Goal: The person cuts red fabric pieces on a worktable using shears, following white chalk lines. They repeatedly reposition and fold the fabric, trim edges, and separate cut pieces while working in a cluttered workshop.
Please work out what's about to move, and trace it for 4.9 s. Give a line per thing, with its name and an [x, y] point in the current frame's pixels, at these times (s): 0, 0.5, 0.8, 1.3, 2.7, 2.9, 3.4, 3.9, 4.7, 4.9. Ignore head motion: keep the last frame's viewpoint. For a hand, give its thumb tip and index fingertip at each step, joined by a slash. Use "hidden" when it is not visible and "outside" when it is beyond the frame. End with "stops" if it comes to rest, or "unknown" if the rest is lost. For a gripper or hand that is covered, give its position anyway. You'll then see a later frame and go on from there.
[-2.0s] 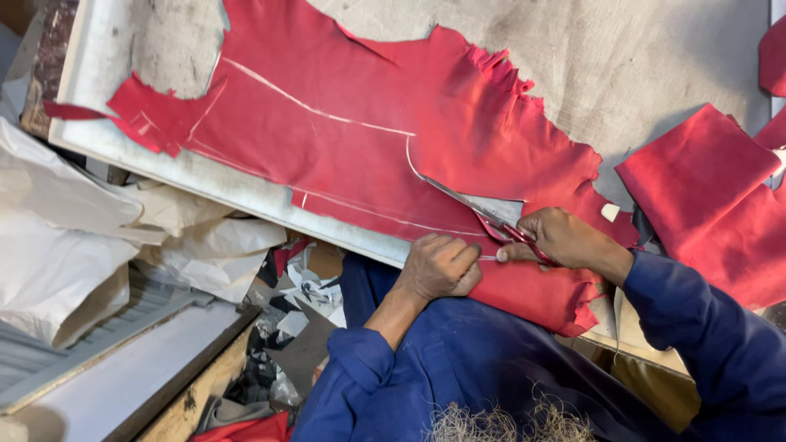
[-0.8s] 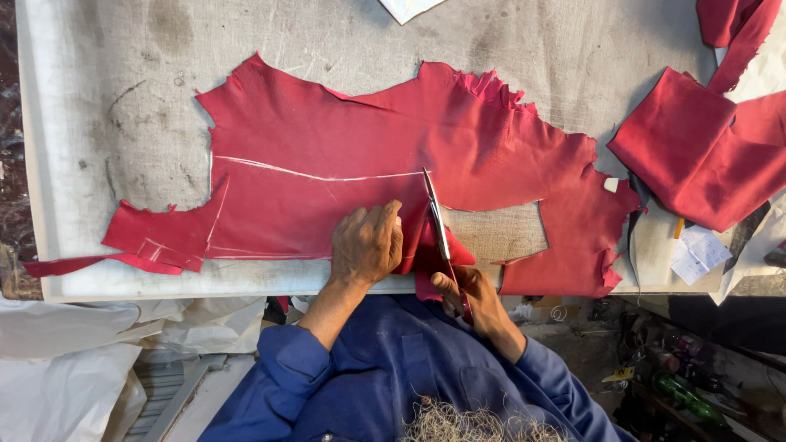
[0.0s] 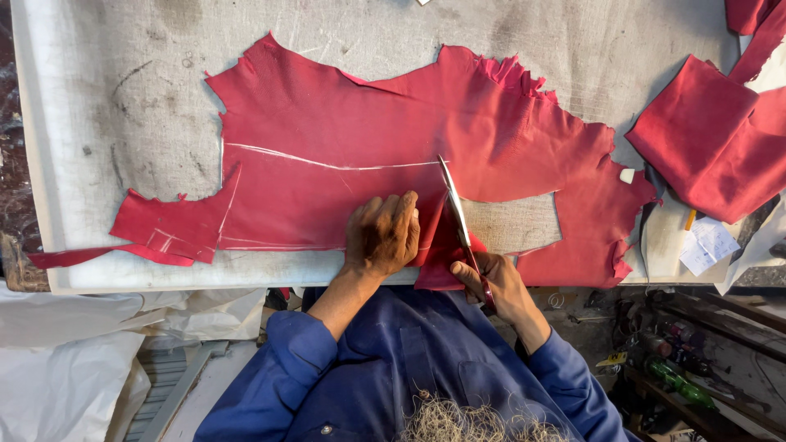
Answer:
red-handled metal shears: [465, 239] [453, 243] [467, 224] [503, 154] [439, 164] [444, 164] [440, 169] [412, 173] [360, 159] [337, 152]
irregular red leather hide: [430, 128] [433, 130] [440, 122] [439, 115] [433, 123] [433, 122] [433, 120] [431, 118] [428, 99] [442, 94]
left hand: [413, 211]/[412, 197] [416, 214]/[415, 199] [442, 227]/[425, 201] [441, 228]/[436, 224] [447, 233]/[439, 234] [448, 234]/[440, 232] [449, 235]/[440, 236] [448, 233]/[442, 227] [455, 229]/[446, 228] [455, 229]/[448, 228]
right hand: [455, 266]/[467, 284] [441, 272]/[447, 297] [481, 257]/[474, 279] [532, 178]/[557, 169] [465, 199]/[482, 186] [469, 201]/[484, 187] [461, 206]/[488, 194] [432, 208]/[461, 203] [384, 194]/[419, 184] [360, 186]/[402, 172]

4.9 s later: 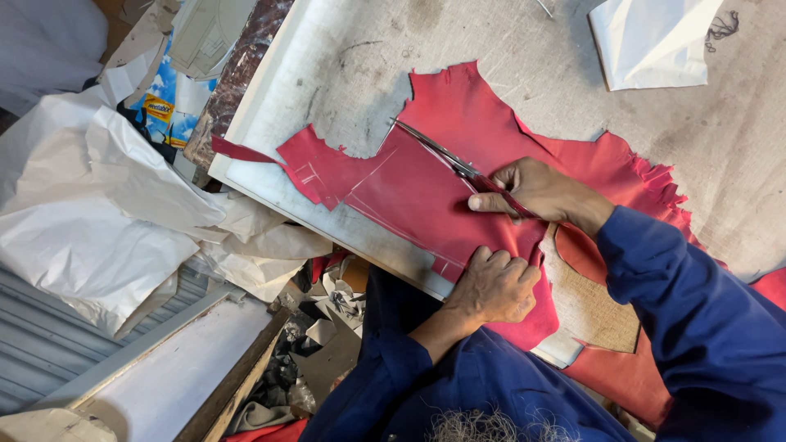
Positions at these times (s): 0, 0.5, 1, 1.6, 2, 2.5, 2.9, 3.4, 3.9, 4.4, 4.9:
red-handled metal shears: [464, 172] [511, 198] [661, 256] stops
irregular red leather hide: [571, 166] [613, 228] stops
narrow chalk-marked red leather panel: [430, 211] [429, 221] [480, 268] [487, 242] [489, 255] [483, 254] [484, 253] [478, 239] [460, 224] [452, 223] [473, 246]
left hand: [528, 287]/[523, 282] [518, 287]/[516, 269] [492, 250]/[493, 231] [490, 256]/[490, 242] [492, 253]/[494, 241] [485, 250]/[487, 237] [485, 249]/[488, 235] [476, 252]/[477, 240] [480, 258]/[474, 244] [388, 151]/[374, 145] [379, 154]/[366, 162]
right hand: [473, 209]/[512, 214] [507, 244]/[531, 245] [729, 384]/[737, 379] outside outside outside outside outside [567, 360]/[580, 361] [501, 333]/[524, 325] [602, 361]/[619, 355]

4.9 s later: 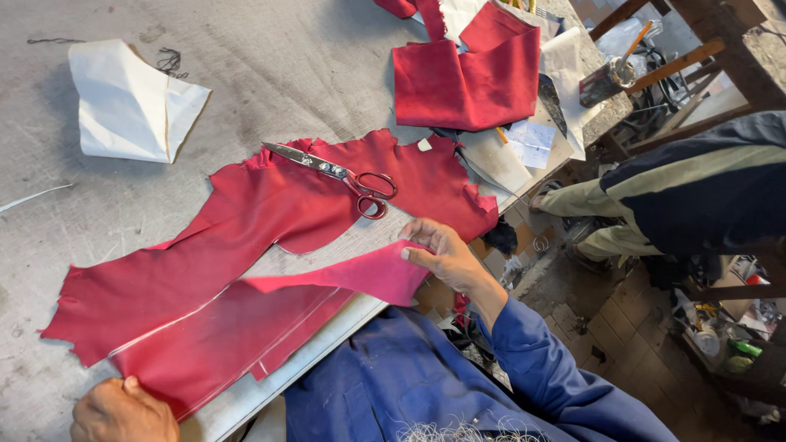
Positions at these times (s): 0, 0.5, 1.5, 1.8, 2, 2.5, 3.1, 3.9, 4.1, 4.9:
red-handled metal shears: [340, 173] [340, 173] [340, 173] [340, 173] [330, 173] [372, 170] [210, 226] [176, 221] [147, 219] [86, 211]
narrow chalk-marked red leather panel: [258, 325] [288, 293] [119, 218] [43, 254] [56, 243] [42, 230] [37, 233] [39, 235] [32, 235] [18, 236]
left hand: [128, 378]/[127, 397] [173, 374]/[153, 373] outside outside outside [118, 221]/[108, 218] [128, 242]/[113, 233] [125, 239]/[114, 234] [124, 241]/[108, 233] [102, 250]/[82, 242]
right hand: [404, 256]/[405, 240] [441, 235]/[425, 205] [272, 85]/[279, 100] [335, 243]/[334, 249] [360, 199]/[359, 178] [411, 206]/[415, 187] [262, 248]/[286, 253] [232, 237]/[268, 242] [202, 233]/[232, 242] [150, 227]/[174, 237]

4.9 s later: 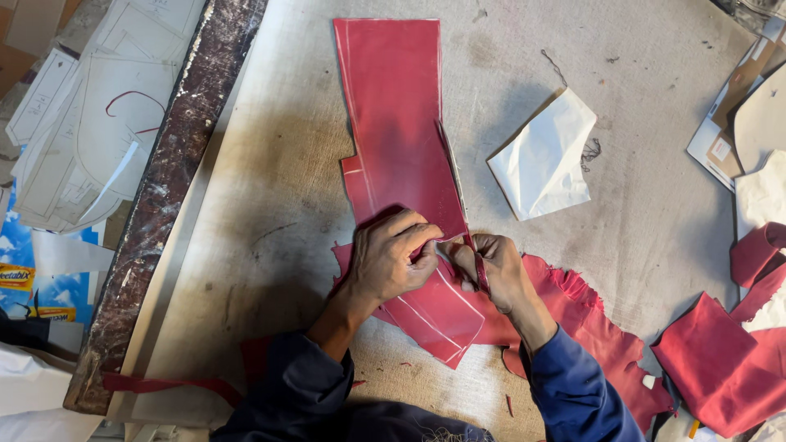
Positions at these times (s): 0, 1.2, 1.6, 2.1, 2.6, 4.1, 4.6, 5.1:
red-handled metal shears: [464, 219] [445, 188] [444, 183] [442, 165] [441, 156] hidden hidden [452, 145]
irregular red leather hide: [577, 322] [577, 322] [577, 322] [577, 322] [577, 322] [577, 322] [577, 322] [594, 363]
narrow chalk-marked red leather panel: [403, 178] [398, 165] [398, 167] [399, 163] [398, 161] hidden hidden [474, 48]
left hand: [431, 244]/[436, 233] [406, 238]/[415, 225] [405, 238]/[413, 225] [402, 236]/[410, 226] [400, 240]/[409, 230] unknown
right hand: [451, 243]/[453, 264] [433, 215]/[430, 240] [430, 208]/[427, 235] [431, 197]/[424, 218] [429, 183]/[428, 211] outside outside unknown

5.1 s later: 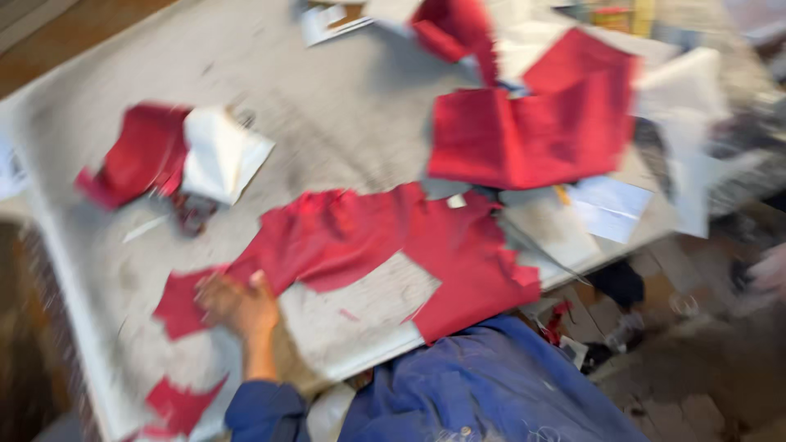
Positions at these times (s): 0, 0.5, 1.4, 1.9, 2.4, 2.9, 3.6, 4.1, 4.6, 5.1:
irregular red leather hide: [350, 239] [349, 239] [305, 252] [298, 257] [310, 247] stops
wide red leather panel: [540, 129] [540, 129] [540, 129] [540, 129] [540, 129] [527, 130] [566, 48] [319, 184] [187, 224] [232, 212]
left hand: [262, 265]/[207, 263] [260, 251]/[256, 230] [154, 300]/[151, 314] [174, 299]/[142, 301] [216, 315]/[158, 310] [391, 280]/[341, 248] [505, 98]/[494, 53] [139, 233]/[106, 190] outside [91, 247]/[77, 234]

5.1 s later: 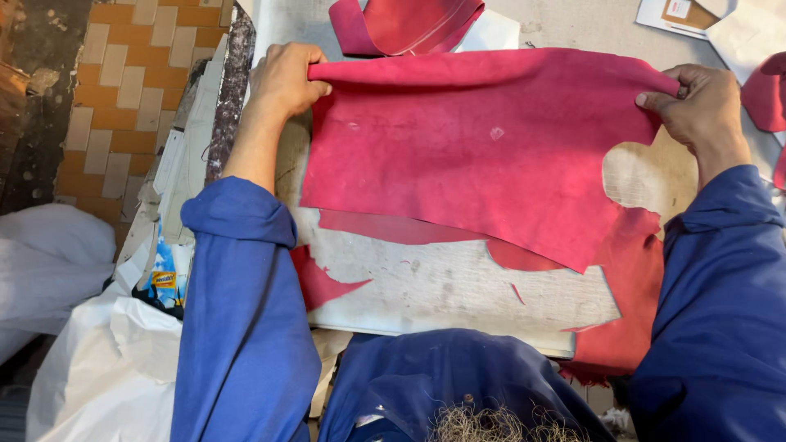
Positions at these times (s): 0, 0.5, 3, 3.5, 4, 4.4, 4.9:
wide red leather panel: [479, 141] [482, 136] [499, 167] [480, 154] [476, 152] [476, 152] [458, 154]
small white tailor's chalk: [707, 245] [707, 245] [707, 245] [715, 249] [519, 220] [375, 199] [346, 187]
left hand: [334, 89]/[330, 69] outside [424, 236]/[419, 185] [471, 274]/[480, 220] [446, 266]/[424, 213] [415, 249]/[405, 234] [340, 231]/[343, 177]
right hand: [631, 98]/[649, 80] [501, 78]/[542, 32] [622, 200]/[652, 180] [733, 261]/[728, 228] [650, 275]/[649, 262] [380, 200]/[374, 196] [350, 188]/[356, 184]

